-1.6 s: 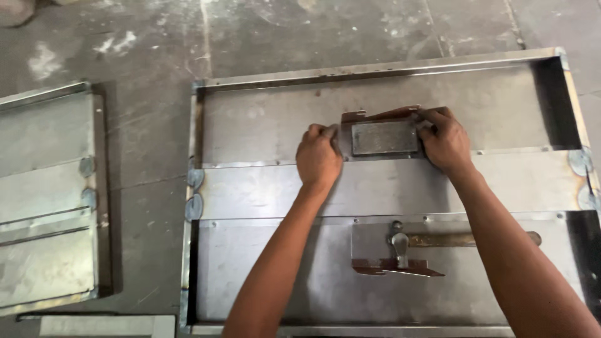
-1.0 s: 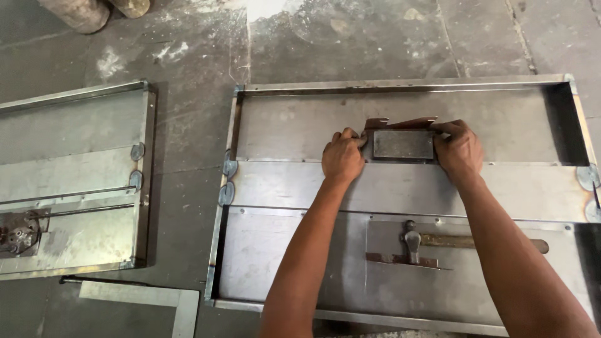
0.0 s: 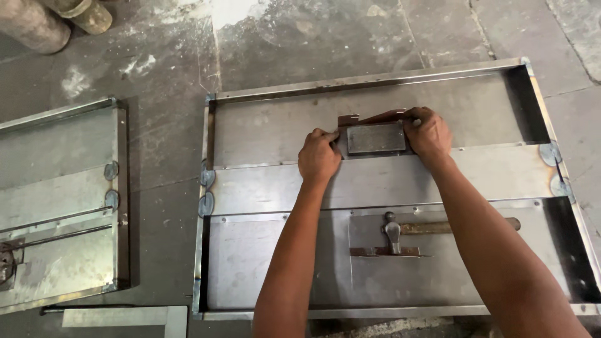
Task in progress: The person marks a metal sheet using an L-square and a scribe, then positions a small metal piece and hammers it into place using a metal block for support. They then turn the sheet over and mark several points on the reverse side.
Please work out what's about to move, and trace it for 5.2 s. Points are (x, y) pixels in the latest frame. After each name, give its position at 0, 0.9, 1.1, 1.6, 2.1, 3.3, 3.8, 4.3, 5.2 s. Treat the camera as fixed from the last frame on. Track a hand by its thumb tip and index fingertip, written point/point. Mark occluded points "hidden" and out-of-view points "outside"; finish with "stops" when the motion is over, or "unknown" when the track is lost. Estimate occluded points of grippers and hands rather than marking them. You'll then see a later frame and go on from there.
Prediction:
steel L-square: (176, 316) (176, 316) (176, 316) (176, 316) (176, 316) (187, 300) (188, 301) (262, 273) (479, 189)
rusty notched metal bracket: (374, 118) (370, 93) stops
rusty notched metal bracket: (387, 252) (387, 252) (387, 252) (403, 225) (405, 222) (398, 217) stops
left hand: (332, 145)/(335, 135) (329, 163)/(310, 143) (327, 165)/(309, 142) (361, 231)/(358, 226) (361, 230)/(357, 226) outside outside unknown
right hand: (406, 122)/(406, 114) (437, 121)/(441, 120) (451, 131)/(453, 121) (429, 215)/(435, 206) (430, 215)/(435, 209) (419, 284)/(414, 270) (416, 326)/(412, 316) outside (483, 308)/(485, 300)

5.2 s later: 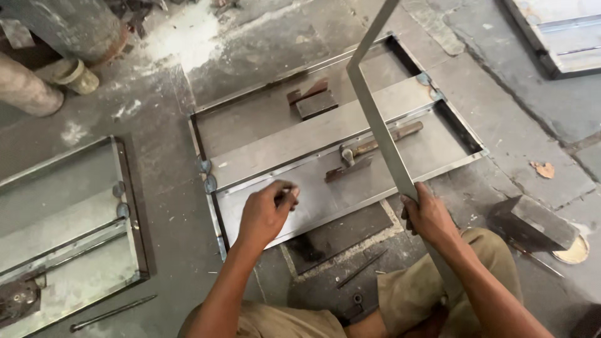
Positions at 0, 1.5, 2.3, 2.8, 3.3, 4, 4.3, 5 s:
steel L-square: (380, 127) (359, 127) (331, 138) (327, 141) (325, 139) (324, 139) (324, 139) (338, 140)
left hand: (296, 192)/(294, 190) (290, 199)/(285, 198) (289, 199)/(284, 196) (287, 199)/(283, 196) (289, 200)/(285, 198) (288, 199)/(284, 198) stops
right hand: (403, 198)/(406, 196) (387, 182)/(393, 178) (367, 198)/(373, 194) (358, 194)/(364, 188) (355, 192)/(362, 190) (355, 194)/(361, 192) (356, 194)/(362, 190) (371, 193)/(379, 184)

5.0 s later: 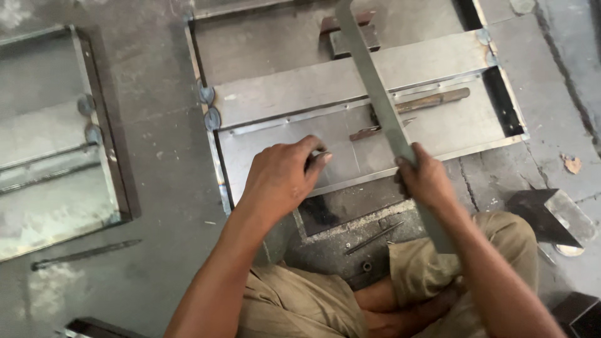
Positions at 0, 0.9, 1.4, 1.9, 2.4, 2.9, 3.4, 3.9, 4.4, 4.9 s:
steel L-square: (377, 92) (537, 99) stops
rusty notched metal bracket: (343, 22) (343, 22) (343, 22) (343, 22) (343, 22) (343, 22) (343, 22) (343, 22) (348, 35) (348, 33)
dark pointed metal rod: (374, 238) (374, 238) (374, 238) (374, 238) (380, 236) (387, 235) hidden hidden hidden hidden
left hand: (327, 159)/(316, 154) (346, 145)/(341, 140) (348, 145)/(345, 142) (349, 146)/(346, 143) (350, 149)/(344, 141) (357, 270)/(371, 262) (315, 167)/(315, 160) (316, 42)/(312, 34) (316, 44)/(313, 43) (317, 44)/(314, 44)
right hand: (404, 161)/(411, 152) (533, 138)/(539, 124) (398, 136)/(403, 126) (400, 133)/(404, 126) (400, 133)/(405, 122) (454, 166)/(455, 156) (450, 131)/(449, 122) (382, 29)/(382, 22) (371, 38)/(374, 31) (372, 37)/(375, 31)

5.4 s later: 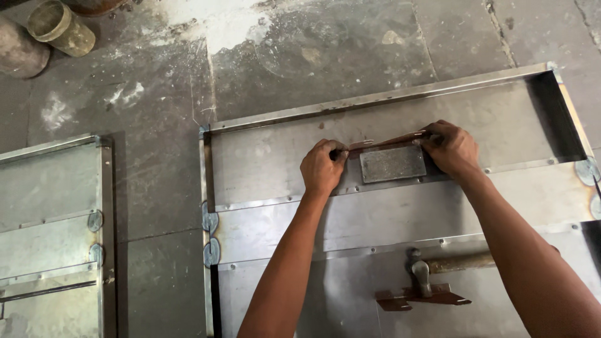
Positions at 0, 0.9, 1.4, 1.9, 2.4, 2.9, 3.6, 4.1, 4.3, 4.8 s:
left hand: (347, 151)/(345, 151) (346, 151)/(344, 150) (346, 151)/(343, 149) (345, 151)/(342, 149) (329, 181)/(325, 170) (366, 294)/(360, 286) (368, 288)/(363, 284) (365, 287)/(360, 281) (350, 277)/(345, 270) (331, 287)/(327, 267)
right hand: (419, 141)/(424, 134) (417, 141)/(424, 132) (416, 140)/(424, 132) (416, 137)/(421, 127) (499, 263)/(502, 255) (444, 279)/(449, 267) (446, 284)/(450, 274) (450, 288)/(449, 277) (482, 303)/(489, 284) outside

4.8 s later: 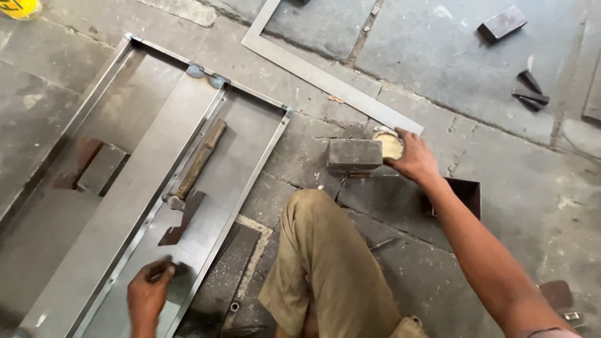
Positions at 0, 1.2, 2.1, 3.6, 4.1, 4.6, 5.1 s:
round tin of cream paste: (388, 146) (304, 132) stops
small thin metal scribe: hidden hidden hidden (199, 168) (181, 222) (201, 226) (202, 229)
left hand: (172, 266)/(162, 259) outside/(172, 334) (184, 336)/(179, 328) (198, 336)/(192, 324) (257, 321)/(253, 323) (257, 315)/(251, 318) (260, 316)/(254, 318)
right hand: (383, 160)/(399, 128) (349, 185)/(351, 179) (349, 178)/(352, 172) (202, 166)/(196, 162) (183, 213)/(178, 216) (205, 218)/(208, 221) (206, 218)/(203, 226)

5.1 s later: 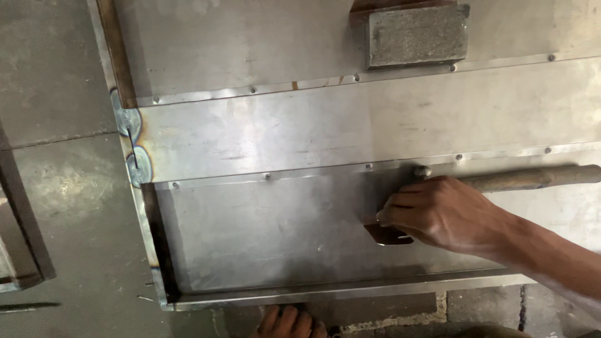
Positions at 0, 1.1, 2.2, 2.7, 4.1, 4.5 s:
rusty notched metal bracket: (399, 6) (399, 6) (399, 6) (399, 6) (413, 2) (417, 2)
small thin metal scribe: (380, 218) (443, 199) outside hidden (452, 25) (452, 26)
left hand: (320, 328)/(314, 323) (303, 320)/(298, 311) (273, 288)/(266, 259) (333, 58)/outside (344, 13)/outside (345, 11)/outside
right hand: (399, 217)/(385, 219) (457, 210)/(447, 206) outside (579, 172)/(569, 155) (463, 10)/(467, 10) (466, 11)/(470, 11)

